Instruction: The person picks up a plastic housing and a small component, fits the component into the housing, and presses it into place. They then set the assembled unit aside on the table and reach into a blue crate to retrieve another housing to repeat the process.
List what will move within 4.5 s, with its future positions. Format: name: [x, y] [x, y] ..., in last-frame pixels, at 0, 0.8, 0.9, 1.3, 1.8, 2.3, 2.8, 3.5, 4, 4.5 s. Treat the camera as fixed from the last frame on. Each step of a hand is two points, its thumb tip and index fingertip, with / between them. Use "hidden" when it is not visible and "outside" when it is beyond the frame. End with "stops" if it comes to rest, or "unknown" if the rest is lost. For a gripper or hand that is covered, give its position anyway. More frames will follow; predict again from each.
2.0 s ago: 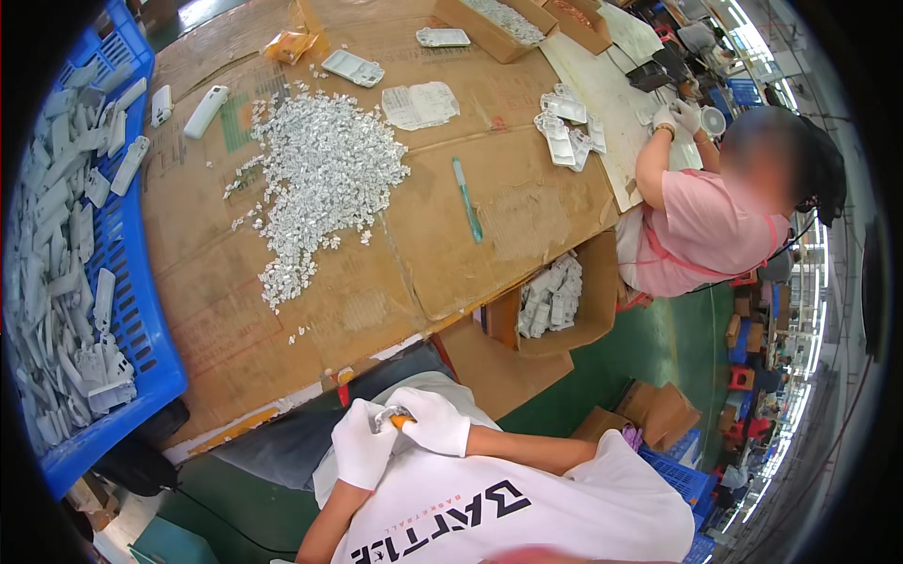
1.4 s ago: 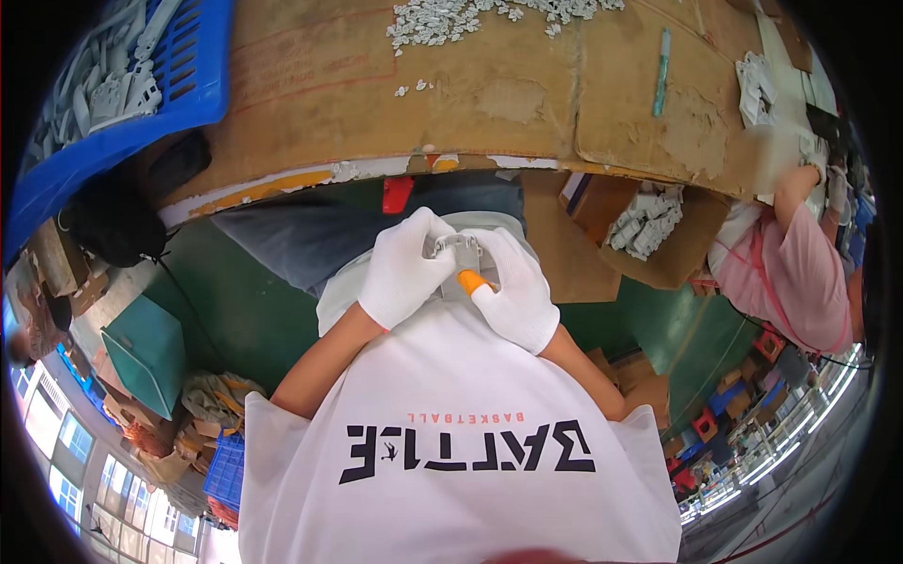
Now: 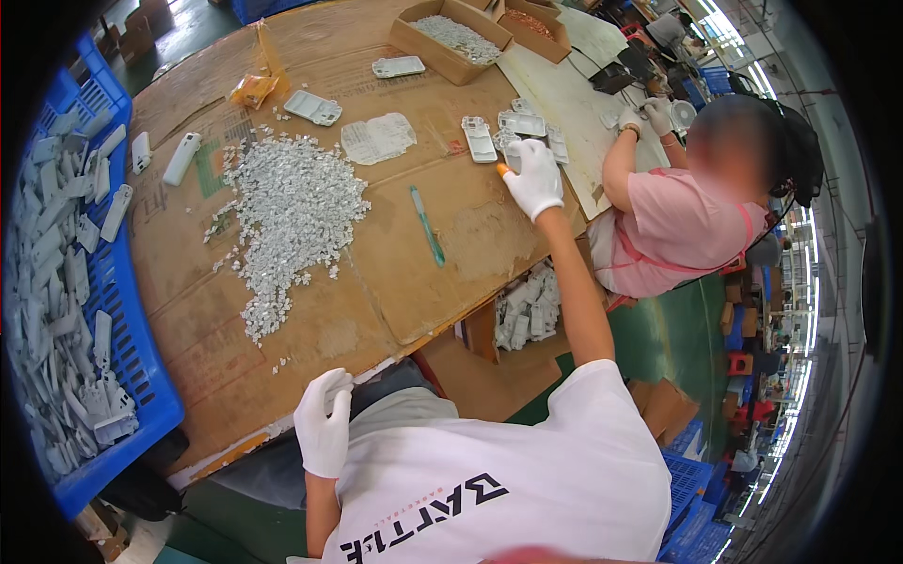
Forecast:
white plastic housing: [181, 158] [181, 158] [181, 158] [176, 156] [254, 339] [313, 359] [340, 400] [391, 449] [391, 442] [367, 428]
left hand: [343, 393]/[342, 373] [162, 336]/[136, 326] [133, 318]/[106, 320] [187, 156]/[176, 158] [266, 341]/[227, 289] [315, 358]/[288, 327] [341, 406]/[323, 391] [386, 448]/[379, 440] [385, 440]/[378, 434] [369, 435]/[354, 412]
right hand: [503, 169]/[512, 148] [510, 156]/[514, 142] [523, 149]/[529, 136] [367, 244]/[359, 234] [356, 245]/[356, 238] [354, 269]/[339, 259] [337, 390]/[336, 377] [398, 445]/[393, 440] [401, 445]/[396, 439] [382, 430]/[366, 406]

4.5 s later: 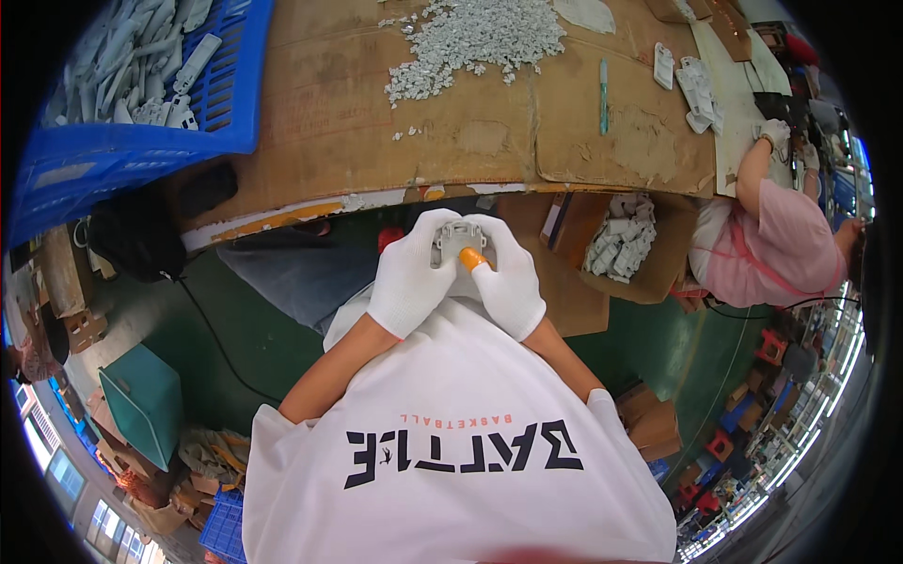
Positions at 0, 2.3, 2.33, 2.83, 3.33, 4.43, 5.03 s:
white plastic housing: [460, 245] [468, 221] [468, 220] [462, 209] [705, 101] hidden hidden
white plastic housing: [198, 62] [198, 62] [198, 62] [198, 62] [198, 65] [363, 62] [422, 185]
left hand: [455, 255]/[456, 222] [463, 241]/[464, 185] [464, 240]/[465, 183] [461, 228]/[459, 168] [259, 25]/[245, 23] [357, 65]/[351, 44] [414, 189]/[404, 169]
right hand: [471, 256]/[469, 224] [473, 255]/[459, 226] [475, 254]/[461, 226] [483, 242]/[472, 209] [709, 116]/[708, 102] [528, 100]/[520, 92] [503, 92]/[494, 84]

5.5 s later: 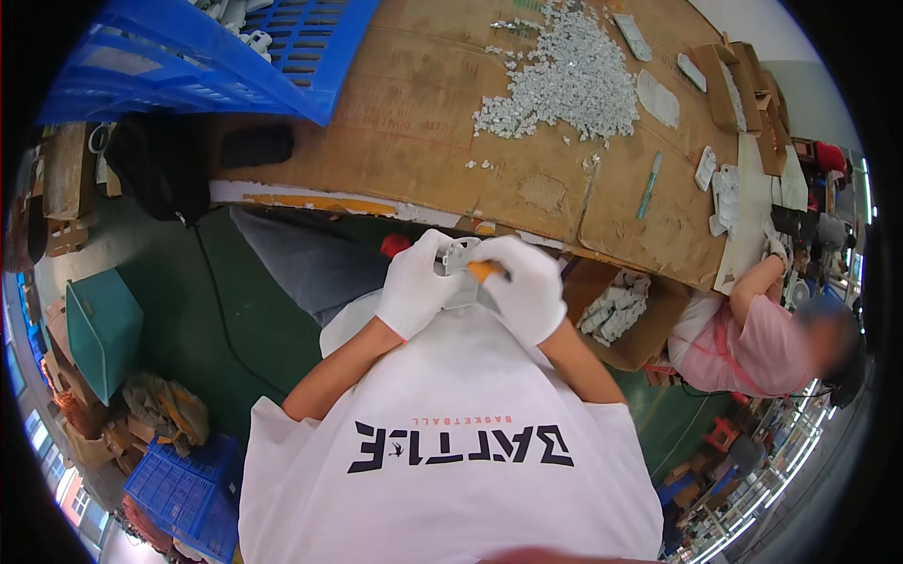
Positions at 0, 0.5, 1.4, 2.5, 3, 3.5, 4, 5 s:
white plastic housing: [460, 268] [445, 284] [449, 304] [458, 299] [458, 298] [462, 289] [467, 297] [471, 299]
left hand: [459, 271]/[450, 252] [457, 282]/[445, 272] [440, 299]/[439, 292] [442, 297]/[444, 290] [447, 306]/[449, 290] [448, 304]/[450, 284] [448, 312]/[455, 286] [467, 312]/[471, 278]
right hand: [484, 260]/[486, 247] [468, 280]/[462, 271] [454, 302]/[452, 291] [461, 310]/[458, 289] [464, 304]/[462, 286] [457, 296]/[452, 278] [469, 306]/[455, 289] [478, 324]/[470, 299]

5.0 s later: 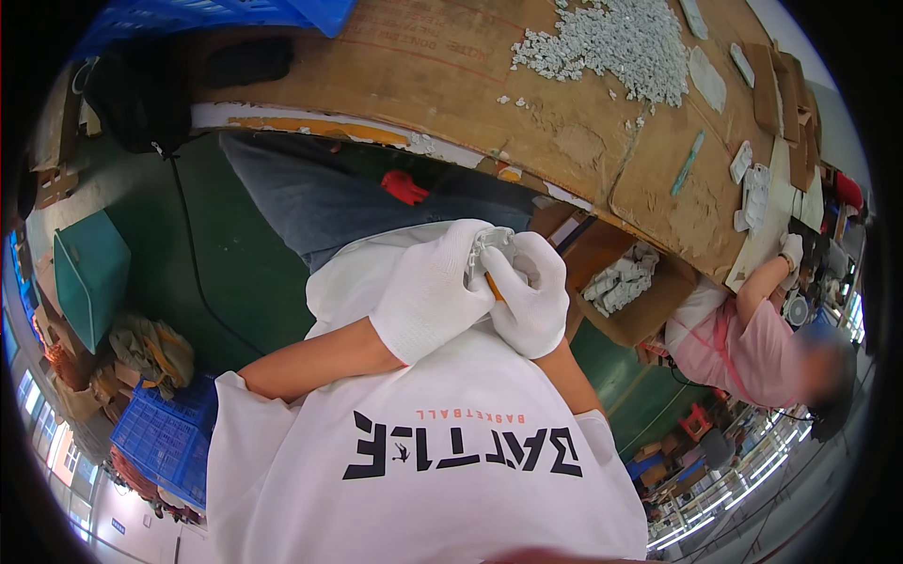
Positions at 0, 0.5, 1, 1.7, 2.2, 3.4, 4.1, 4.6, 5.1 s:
white plastic housing: [488, 257] [526, 234] [552, 188] [757, 183] hidden hidden hidden hidden hidden
white plastic housing: hidden hidden hidden outside outside [542, 157] [485, 282] [489, 280] [491, 265]
small white component: hidden hidden hidden hidden hidden [556, 140] [493, 273] [493, 273] [490, 256]
left hand: [479, 269]/[488, 230] [519, 245]/[540, 208] [544, 201]/[569, 165] unknown
right hand: [488, 283]/[484, 255] [521, 259]/[532, 235] [552, 223]/[561, 193] [743, 179]/[749, 174] [638, 127]/[642, 118] [554, 159]/[565, 130] [492, 287]/[494, 274] [493, 291]/[496, 275] [498, 284]/[509, 257]

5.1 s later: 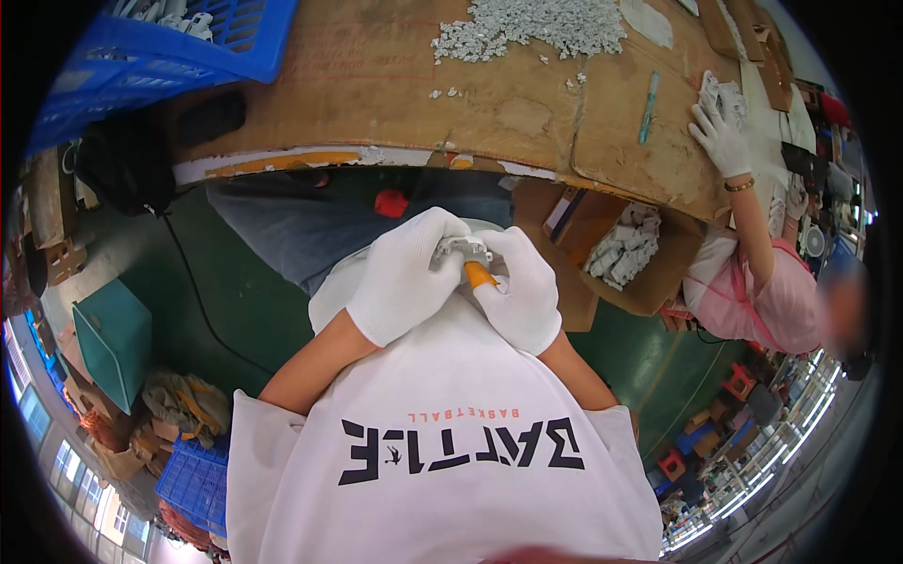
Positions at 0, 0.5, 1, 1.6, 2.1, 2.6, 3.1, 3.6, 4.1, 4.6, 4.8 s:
white plastic housing: [461, 254] [474, 240] [449, 218] [471, 219] [497, 184] [498, 179] [537, 155] [735, 147] stops
small white component: [459, 245] [475, 232] [456, 196] [475, 177] [491, 161] [485, 143] hidden hidden hidden hidden hidden
left hand: [455, 258]/[459, 237] [459, 247]/[474, 214] [446, 235]/[451, 170] [466, 237]/[476, 181] [483, 207]/[499, 136] [482, 190]/[489, 113] [480, 140]/[458, 84] [234, 20]/[213, 25] outside unknown
right hand: [475, 271]/[476, 242] [484, 255]/[485, 218] [468, 232]/[471, 205] [473, 258]/[468, 222] [509, 251]/[519, 217] [501, 253]/[507, 212] [548, 202]/[547, 168] [687, 117]/[705, 107] [578, 93]/[576, 82] [569, 85]/[570, 74] [588, 91]/[585, 78]

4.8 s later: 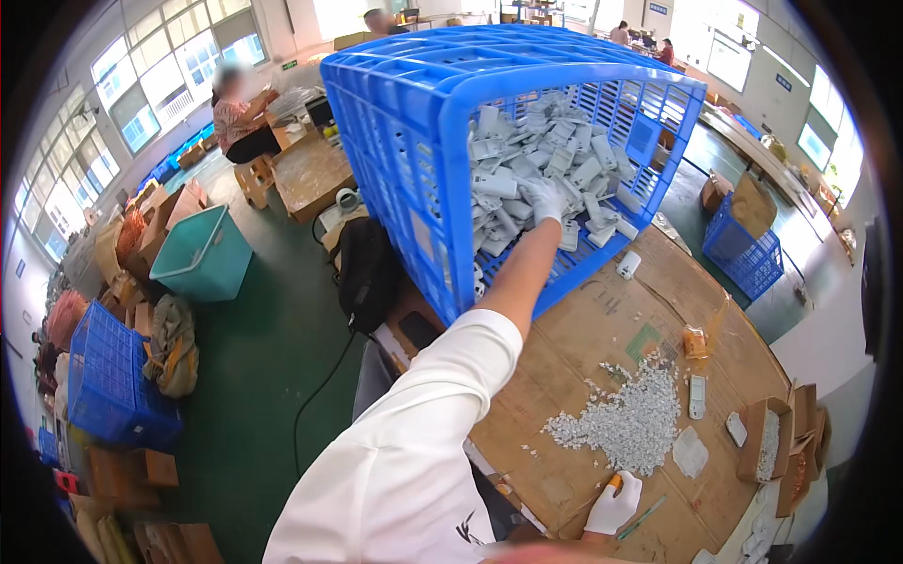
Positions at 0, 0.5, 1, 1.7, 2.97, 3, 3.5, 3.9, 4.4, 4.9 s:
handful of white plastic housings: [525, 195] [494, 227] [504, 308] [513, 379] [491, 373] [490, 372] [495, 361] [506, 365] stops
bunch of white plastic housings: hidden hidden hidden hidden [522, 140] [522, 144] [513, 231] [549, 278] [538, 295] [563, 318]
left hand: [531, 186]/[521, 170] [500, 249]/[495, 243] [535, 319]/[535, 315] [536, 330]/[546, 300] [473, 422]/[496, 394] [473, 422]/[497, 393] [473, 408]/[495, 379] [480, 417]/[503, 387] [481, 406]/[495, 384] [514, 375]/[529, 375]
right hand: [614, 476]/[618, 466] [623, 465]/[633, 450] [592, 445]/[598, 442] [586, 454]/[591, 451] [523, 144]/[531, 134] [524, 148]/[532, 136] [511, 242]/[509, 219] [546, 257]/[534, 239] [532, 271]/[525, 241] [551, 449]/[553, 435]

